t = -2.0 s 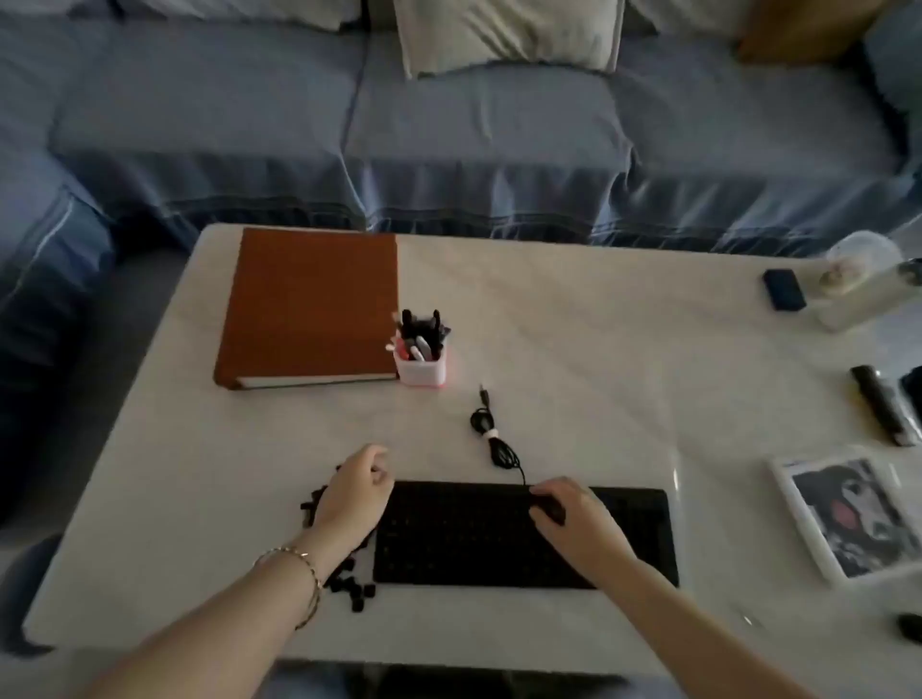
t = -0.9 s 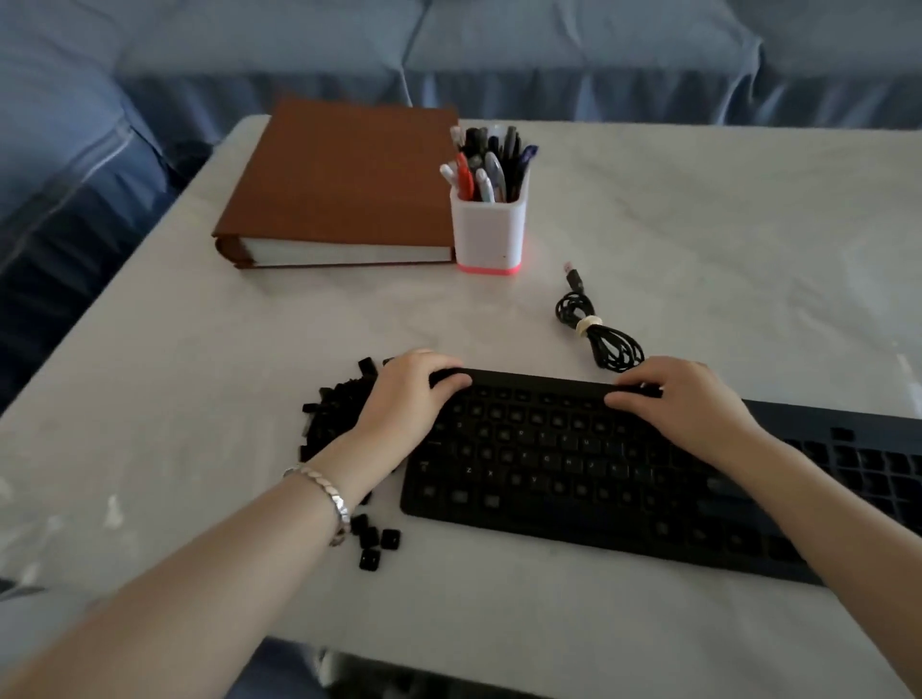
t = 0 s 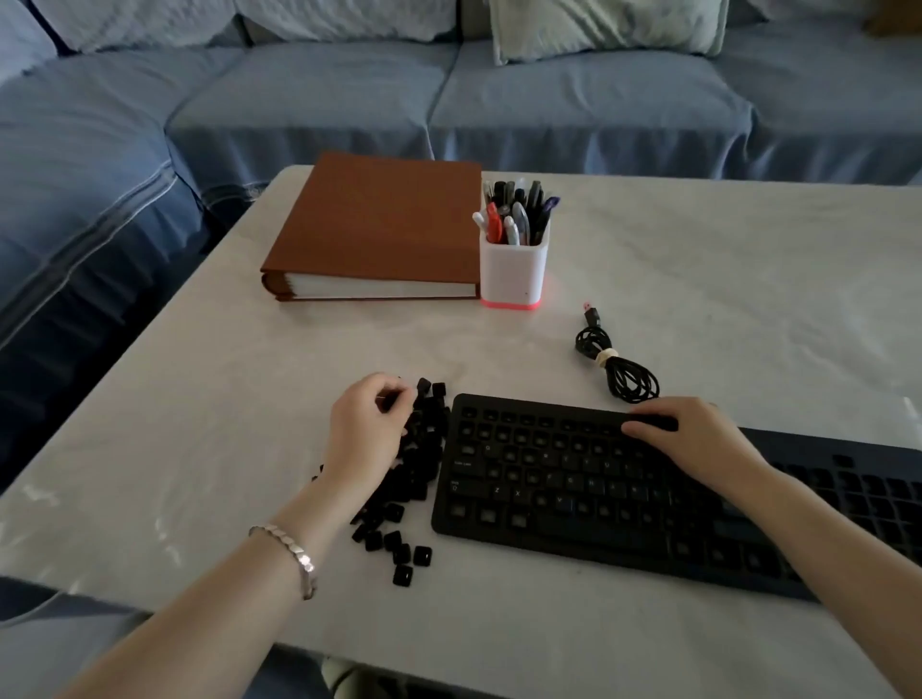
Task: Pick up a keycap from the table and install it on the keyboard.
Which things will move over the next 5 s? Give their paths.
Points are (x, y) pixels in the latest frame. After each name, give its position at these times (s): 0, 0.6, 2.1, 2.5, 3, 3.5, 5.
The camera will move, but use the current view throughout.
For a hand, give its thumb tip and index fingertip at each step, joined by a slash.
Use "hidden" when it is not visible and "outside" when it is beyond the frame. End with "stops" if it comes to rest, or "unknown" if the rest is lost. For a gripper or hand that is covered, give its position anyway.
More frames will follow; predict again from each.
wide black keycap: (386, 399) (498, 385) (631, 434) (612, 470) (511, 512) (501, 519) (504, 525)
left hand: (410, 387)/(416, 391) (503, 360)/(518, 363) (632, 434)/(632, 453) (528, 449)/(535, 463) (439, 466)/(436, 483) (447, 486)/(427, 517) (478, 503)/(431, 519)
right hand: (620, 419)/(618, 412) (584, 409)/(592, 373) (627, 461)/(636, 407) (601, 487)/(591, 444) (491, 518)/(485, 486) (491, 531)/(484, 499) (506, 537)/(497, 515)

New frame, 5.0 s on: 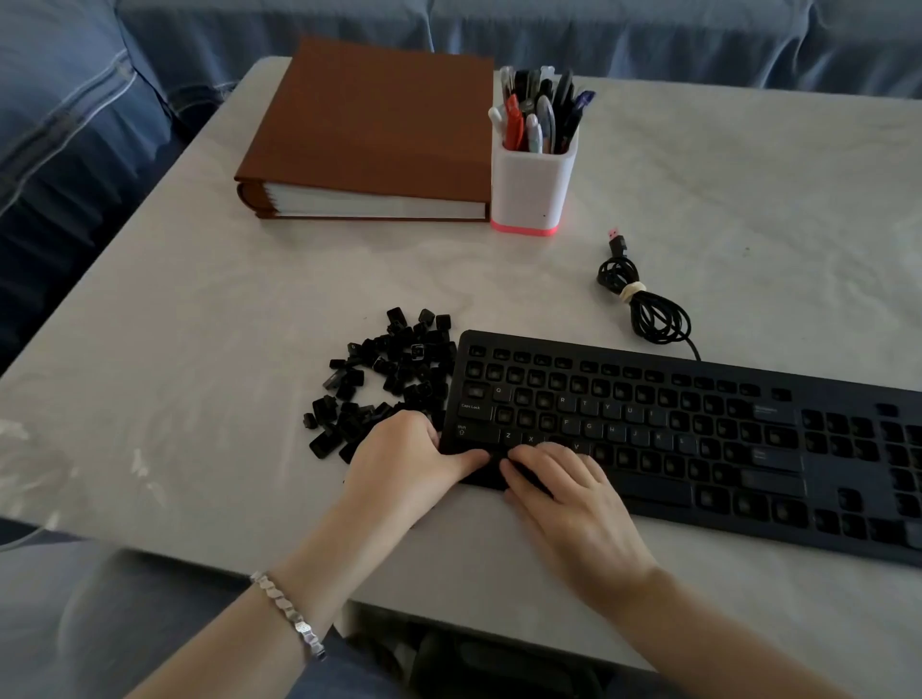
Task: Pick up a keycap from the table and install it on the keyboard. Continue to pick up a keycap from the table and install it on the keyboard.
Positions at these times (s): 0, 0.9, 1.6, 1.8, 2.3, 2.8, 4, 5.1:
black keycap: hidden hidden hidden (530, 427) (591, 387) (614, 390) outside (914, 485)
left hand: (487, 445)/(436, 461) (469, 440)/(437, 445) (506, 394)/(534, 382) (538, 385)/(581, 399) (601, 402)/(620, 350) (637, 415)/(626, 378) (735, 475)/(711, 396) (742, 501)/(679, 396)
right hand: (516, 481)/(507, 458) (495, 477)/(503, 452) (525, 412)/(519, 375) (528, 415)/(521, 384) (595, 394)/(597, 380) (618, 415)/(619, 379) outside (914, 486)/(890, 465)

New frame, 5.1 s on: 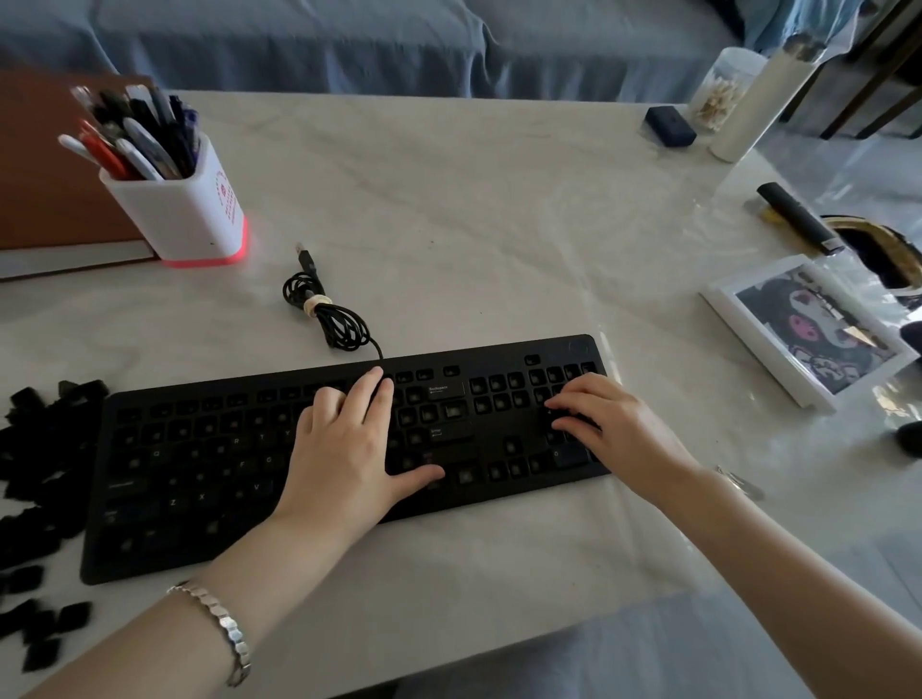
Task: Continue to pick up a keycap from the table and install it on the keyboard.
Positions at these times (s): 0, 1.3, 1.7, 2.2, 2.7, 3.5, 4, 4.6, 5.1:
left hand: (436, 479)/(375, 396) (439, 470)/(377, 399) (438, 472)/(377, 400) (437, 471)/(377, 398) (437, 471)/(377, 398) (437, 471)/(376, 400) (439, 472)/(378, 400) (361, 399)/(350, 358) (382, 447)/(342, 351)
right hand: (554, 417)/(545, 404) (550, 427)/(549, 403) (554, 415)/(552, 399) (550, 423)/(546, 409) (544, 424)/(547, 409) (543, 418)/(545, 410) (546, 428)/(548, 417) (440, 414)/(426, 394) (355, 434)/(339, 434)

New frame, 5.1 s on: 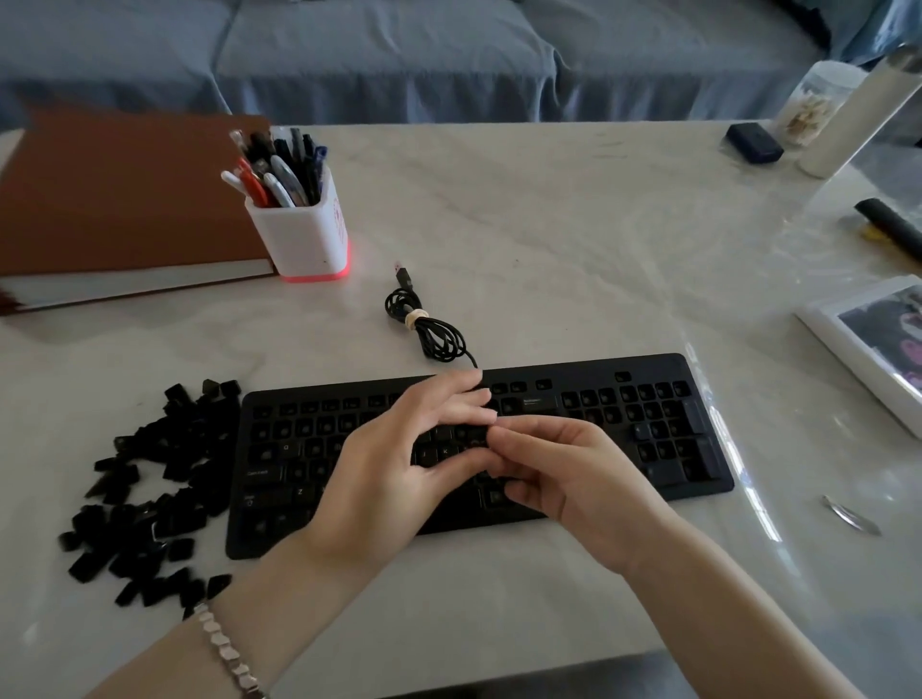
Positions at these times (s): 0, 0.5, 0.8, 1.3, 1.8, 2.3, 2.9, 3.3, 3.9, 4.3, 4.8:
black keycap: hidden (484, 434) (424, 432) (370, 433) (437, 457) (541, 413) (515, 421) (509, 425) (509, 426) (505, 426) hidden
left hand: (511, 453)/(484, 363) (494, 446)/(482, 375) (442, 452)/(420, 377) (358, 441)/(355, 389) (388, 446)/(392, 398) (403, 455)/(396, 420) stops
right hand: (490, 439)/(472, 439) (502, 445)/(485, 429) (442, 442)/(429, 436) (364, 457)/(368, 424) (419, 478)/(429, 450) (526, 426)/(527, 398) (511, 431)/(497, 409) (503, 435)/(488, 417) (506, 434)/(496, 418) (510, 434)/(502, 422) (511, 437)/(502, 422)

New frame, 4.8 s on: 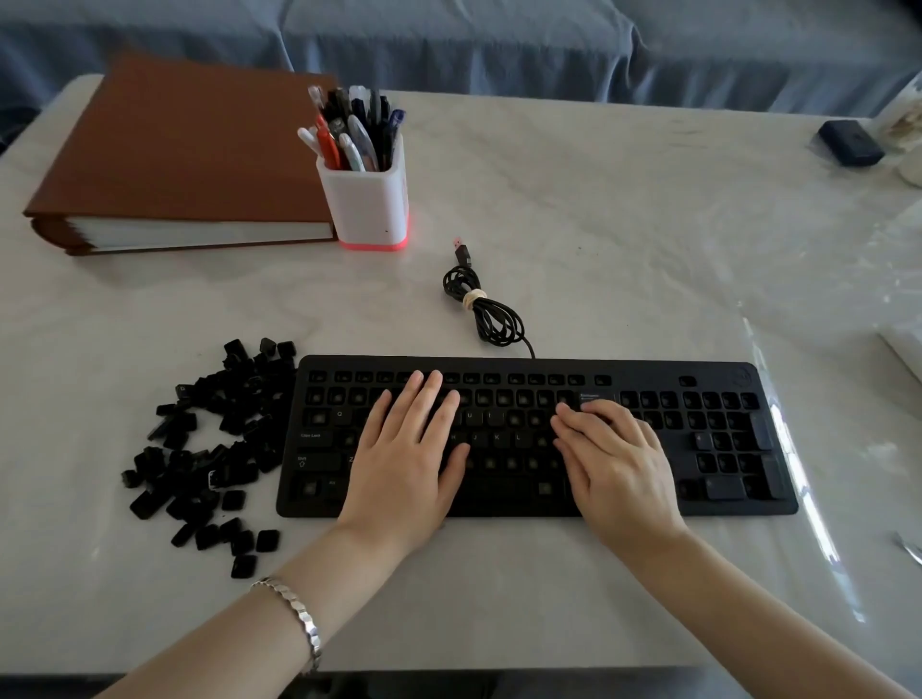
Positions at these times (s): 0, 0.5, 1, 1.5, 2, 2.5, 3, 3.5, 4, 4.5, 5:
black keycap: (267, 540) (267, 540) (272, 531) (373, 399) (479, 394) (498, 436) (431, 452) (439, 499) (534, 442) (496, 461) (491, 464)
black keycap: hidden hidden hidden hidden hidden hidden hidden hidden (367, 441) (382, 447) (401, 449)
left hand: (459, 439)/(446, 400) (273, 470)/(270, 434) (261, 554)/(259, 509) (267, 459)/(269, 457) (403, 398)/(404, 371) (437, 413)/(433, 419) (386, 457)/(410, 450) (437, 488)/(444, 501) (380, 449)/(393, 413) (400, 455)/(398, 432) (417, 459)/(420, 433)
right hand: (566, 429)/(556, 413) (410, 457)/(400, 442) (254, 521)/(249, 502) (378, 388)/(359, 380) (471, 419)/(468, 374) (474, 461)/(491, 426) (435, 464)/(409, 440) (420, 521)/(403, 482) (523, 452)/(513, 422) (498, 474)/(492, 454) (493, 472)/(491, 455)

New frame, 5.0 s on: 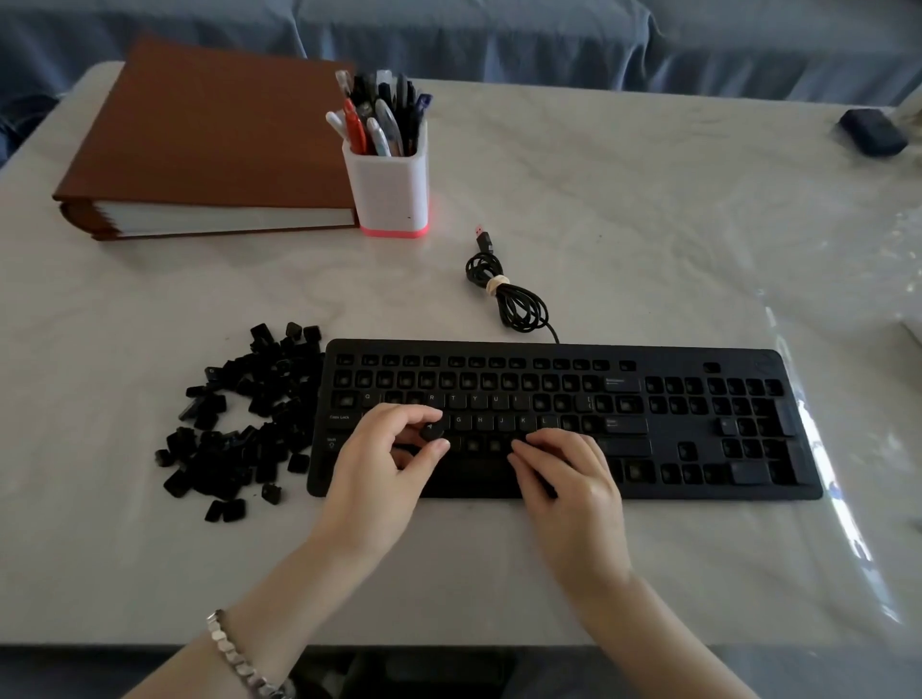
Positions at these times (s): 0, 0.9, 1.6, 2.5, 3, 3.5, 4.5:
left hand: (446, 441)/(450, 415) (431, 444)/(433, 418) stops
right hand: (520, 456)/(517, 439) (523, 456)/(518, 446) (518, 458)/(510, 445) (520, 448)/(511, 440) (518, 450)/(515, 442) (525, 453)/(520, 439) (523, 461)/(518, 416)

